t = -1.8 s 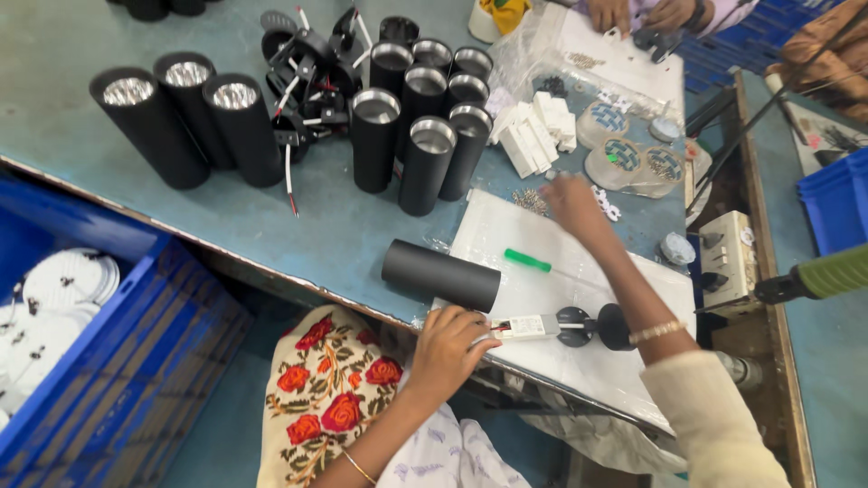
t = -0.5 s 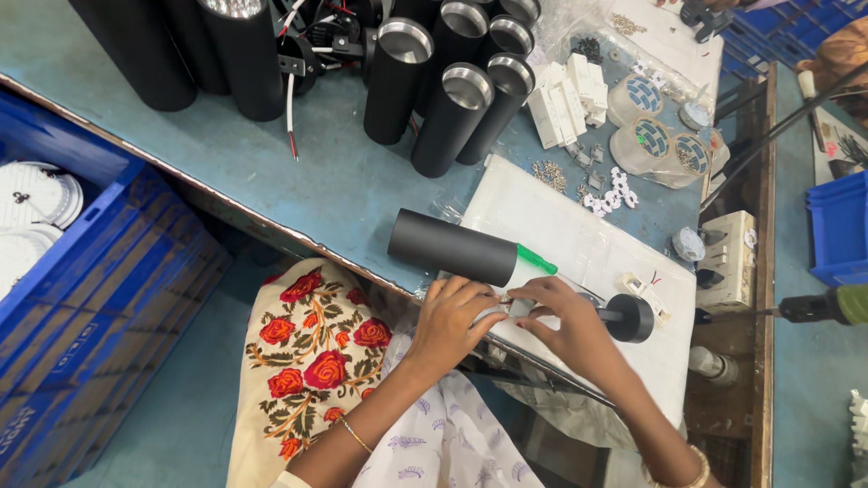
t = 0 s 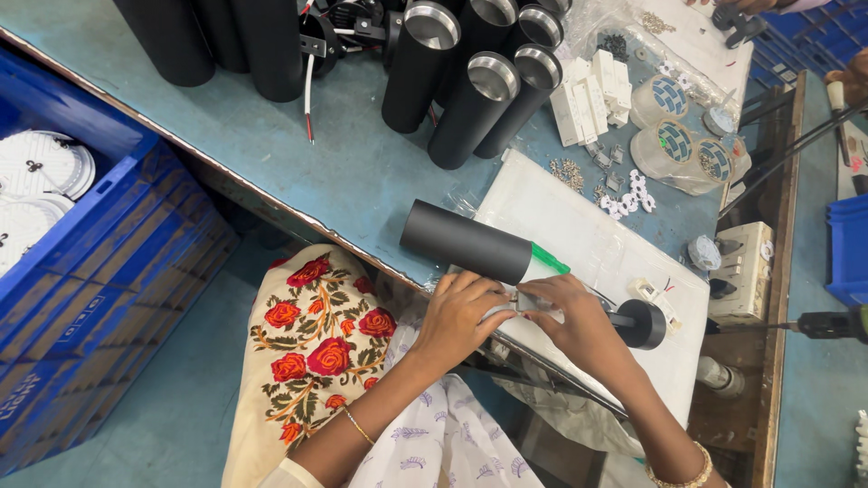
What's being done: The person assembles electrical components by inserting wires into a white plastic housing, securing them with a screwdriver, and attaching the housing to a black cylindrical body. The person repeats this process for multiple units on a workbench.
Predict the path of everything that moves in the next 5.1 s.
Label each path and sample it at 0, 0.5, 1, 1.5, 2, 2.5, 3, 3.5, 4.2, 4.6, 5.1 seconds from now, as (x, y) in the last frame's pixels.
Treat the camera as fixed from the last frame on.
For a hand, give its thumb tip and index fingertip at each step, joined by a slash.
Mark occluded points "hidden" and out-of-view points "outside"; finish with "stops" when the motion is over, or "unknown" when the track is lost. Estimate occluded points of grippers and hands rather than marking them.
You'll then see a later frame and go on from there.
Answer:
black cylindrical lamp body: (465, 243) (465, 243) (465, 243) (465, 243) (465, 243) (465, 243) (467, 230) (463, 232) (570, 273) (585, 302) (583, 300)
white plastic driver housing: (537, 306) (532, 304) (531, 305) (531, 304) (537, 306) (535, 303) (541, 304) (548, 304) (762, 326) (798, 290) (758, 280)
black mounting base with end cap and cable: (632, 323) (632, 323) (632, 323) (632, 323) (632, 323) (632, 323) (632, 323) (621, 320) outside outside outside
left hand: (510, 317)/(506, 303) (510, 317)/(506, 306) (516, 318)/(512, 288) (515, 309)/(512, 295) (524, 311)/(516, 301) (513, 311)/(516, 290) (496, 265)/(497, 206) (476, 261)/(486, 213) (570, 316)/(565, 248) (610, 334)/(603, 253) (594, 287)/(605, 254)
right hand: (526, 318)/(521, 287) (526, 317)/(522, 293) (523, 318)/(522, 293) (524, 321)/(526, 295) (517, 316)/(528, 295) (520, 316)/(526, 292) (519, 312)/(534, 281) (626, 316)/(640, 325) outside outside (855, 215)/outside

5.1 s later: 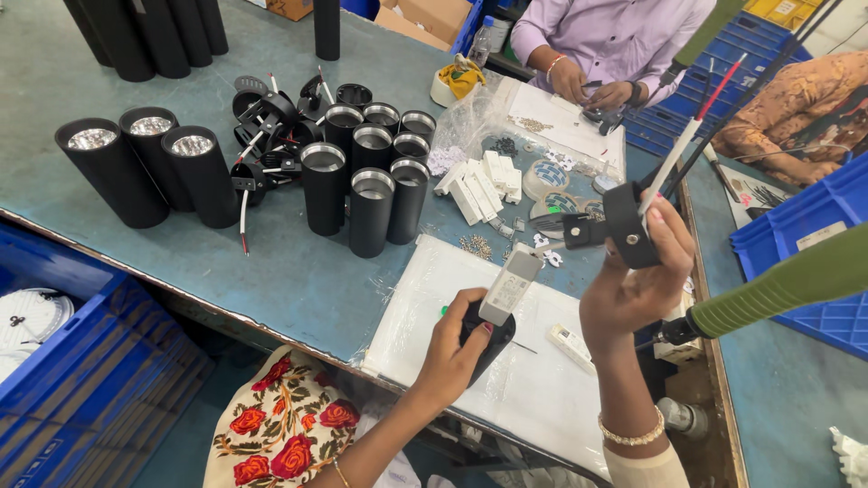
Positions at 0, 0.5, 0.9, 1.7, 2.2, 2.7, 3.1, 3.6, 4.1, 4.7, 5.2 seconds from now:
black cylindrical lamp body: (480, 340) (483, 339) (491, 336) (493, 334) (509, 351) (500, 361) (501, 359) (489, 369) (490, 361) (495, 363) (490, 355)
white plastic driver housing: (510, 285) (517, 294) (489, 312) (489, 323) (509, 336) (499, 346) hidden hidden hidden hidden hidden
black mounting base with end cap and cable: (617, 226) (612, 250) (581, 294) (560, 345) (565, 370) (551, 367) (537, 367) (539, 381) (545, 365) (547, 361) (534, 332)
left hand: (489, 328)/(493, 298) (493, 337)/(506, 323) (517, 358)/(491, 284) (530, 369)/(483, 285) (533, 392)/(524, 309) (525, 402)/(512, 320) (519, 402)/(513, 305) (504, 407)/(510, 346) (502, 397)/(513, 335) (503, 403)/(513, 334) (505, 383)/(497, 318)
right hand: (616, 230)/(653, 217) (612, 249)/(645, 244) (572, 304)/(621, 281) (545, 364)/(595, 332) (541, 384)/(582, 350) (519, 397)/(569, 350) (516, 402)/(557, 351) (530, 425)/(548, 365) (547, 407)/(549, 352) (541, 383)/(552, 338) (537, 390)/(570, 329)

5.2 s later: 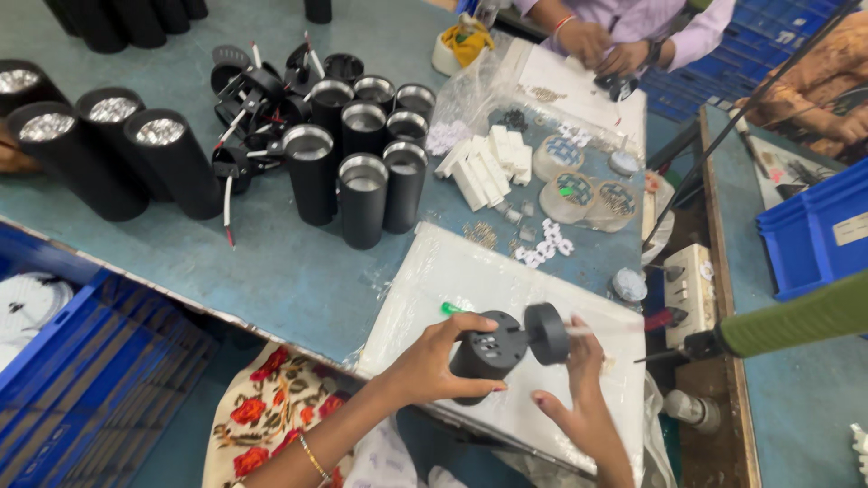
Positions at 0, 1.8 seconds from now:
black cylindrical lamp body: (484, 357) (547, 95)
black mounting base with end cap and cable: (532, 336) (566, 61)
left hand: (499, 390)/(492, 320) (593, 130)/(594, 71)
right hand: (535, 392)/(572, 327) (545, 378)/(549, 373)

